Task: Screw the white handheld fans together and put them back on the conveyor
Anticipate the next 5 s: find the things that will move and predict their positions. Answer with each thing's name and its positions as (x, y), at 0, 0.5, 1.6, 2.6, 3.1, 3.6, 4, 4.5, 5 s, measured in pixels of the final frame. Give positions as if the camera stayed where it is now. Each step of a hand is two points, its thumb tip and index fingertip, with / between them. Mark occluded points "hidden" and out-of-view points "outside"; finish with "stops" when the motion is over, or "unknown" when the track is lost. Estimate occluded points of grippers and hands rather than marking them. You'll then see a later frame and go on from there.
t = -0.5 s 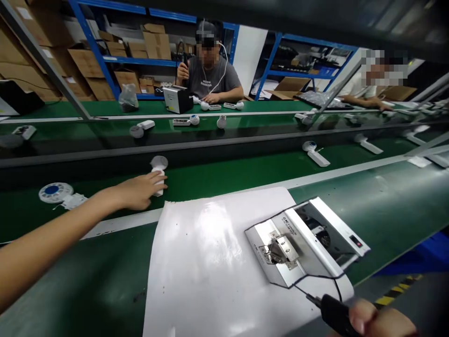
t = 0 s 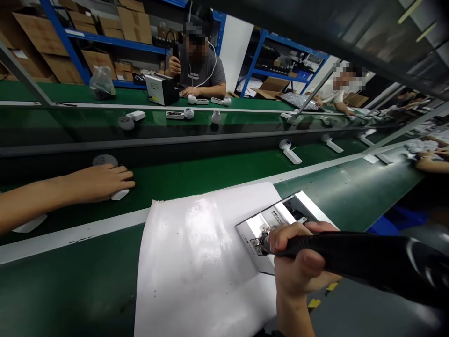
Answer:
black electric screwdriver: (344, 255) hidden (243, 234) (262, 248) (266, 236) (296, 244) (326, 252) (319, 299) (287, 272)
white handheld fan: (111, 176) (205, 226) (208, 243) (212, 249) (212, 248) (177, 197) (134, 176) (60, 188) (60, 188)
white handheld fan: (289, 152) (289, 152) (289, 152) (289, 152) (289, 152) (289, 152) (289, 152) (218, 160) (211, 247)
left hand: (131, 189)/(131, 184) (222, 273)/(211, 267) (227, 320)/(217, 306) (226, 317)/(217, 306) (227, 317)/(217, 305) (196, 235)/(199, 237) (173, 185)/(169, 183) (234, 182)/(233, 174) (220, 316)/(213, 306)

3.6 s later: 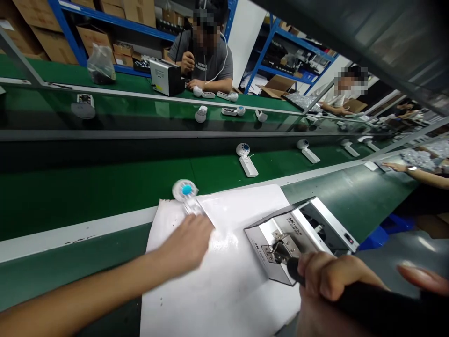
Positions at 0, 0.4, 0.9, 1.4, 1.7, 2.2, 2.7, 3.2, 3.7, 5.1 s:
black electric screwdriver: (339, 267) (380, 281) outside (333, 302) (302, 263) (261, 238) (371, 275) (310, 275) (303, 251) (371, 286)
white handheld fan: (191, 201) (148, 177) (61, 192) (61, 192) (61, 192) (61, 192) (61, 192) (61, 192) (61, 192) hidden
white handheld fan: (246, 159) (246, 159) (229, 160) (223, 255) (220, 255) (218, 251) (222, 256) (220, 255) (220, 255) (191, 202)
left hand: (204, 240)/(206, 241) (181, 185)/(176, 183) (242, 184)/(241, 175) (231, 329)/(223, 318) (230, 322)/(225, 314) (230, 328)/(223, 319) (232, 327)/(221, 319) (230, 323)/(225, 318) (230, 323)/(223, 317) (206, 238)/(206, 239)

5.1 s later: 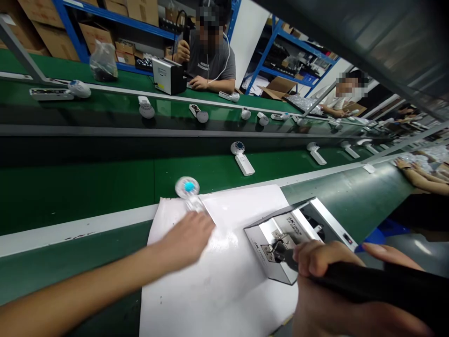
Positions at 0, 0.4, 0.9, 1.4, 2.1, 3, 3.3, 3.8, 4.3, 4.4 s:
black electric screwdriver: (372, 284) (403, 288) (374, 308) (347, 327) (291, 248) (337, 262) (355, 268) (330, 267) (297, 248) (295, 247)
white handheld fan: (193, 199) (160, 177) (111, 187) (111, 187) (111, 187) (111, 187) (111, 187) hidden hidden hidden
white handheld fan: (241, 157) (241, 157) (225, 158) (229, 232) (226, 256) stops
left hand: (206, 236)/(206, 238) (188, 178)/(182, 171) (238, 178)/(237, 169) (240, 280)/(230, 277) (235, 323)/(230, 314) (236, 326)/(230, 319) (235, 323)/(226, 322) (233, 328)/(228, 319) stops
right hand: (427, 331)/(366, 247) (401, 314)/(345, 246) unknown

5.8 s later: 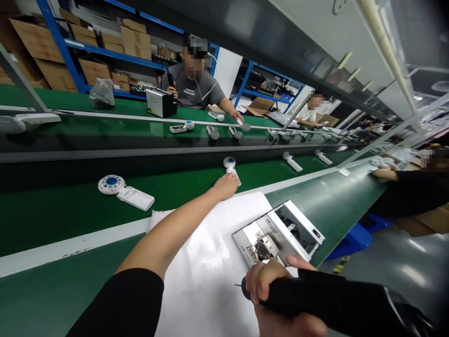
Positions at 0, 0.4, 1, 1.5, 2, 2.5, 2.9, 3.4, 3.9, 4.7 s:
black electric screwdriver: (323, 300) (294, 276) (261, 250) (267, 252) (243, 238) (312, 258) (302, 250) (268, 245) (259, 241) (285, 265)
white handheld fan: (232, 171) (217, 216) (209, 260) stops
left hand: (241, 190)/(241, 183) (219, 254)/(222, 257) (220, 335)/(214, 324) (221, 334)/(215, 323) (219, 336)/(212, 328) stops

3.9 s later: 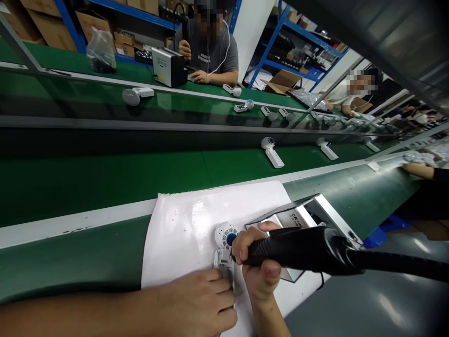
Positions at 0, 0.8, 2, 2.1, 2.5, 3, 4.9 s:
black electric screwdriver: (298, 249) (346, 293) (378, 302) (371, 301) (342, 296) (309, 285) hidden
white handheld fan: (224, 255) (224, 255) (225, 255) (224, 256) (223, 256) (222, 255) (48, 119)
left hand: (229, 328)/(221, 321) (228, 329)/(222, 321) (225, 327)/(220, 323) (224, 327)/(220, 323) (227, 329)/(223, 322) (228, 327)/(224, 321) (60, 128)/(32, 100)
right hand: (275, 267)/(260, 228) outside/(324, 247) outside/(407, 274) unknown

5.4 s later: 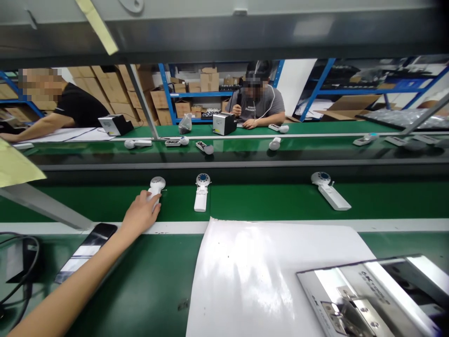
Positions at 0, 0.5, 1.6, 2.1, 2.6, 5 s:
black electric screwdriver: hidden outside (325, 282) (392, 317) outside outside
white handheld fan: (202, 191) (202, 190) (267, 290) (271, 291) (272, 291) (175, 199)
white handheld fan: (328, 190) (328, 190) (328, 190) (328, 190) (328, 190) (267, 285)
left hand: (159, 204)/(160, 198) (207, 194)/(201, 199) outside outside outside outside

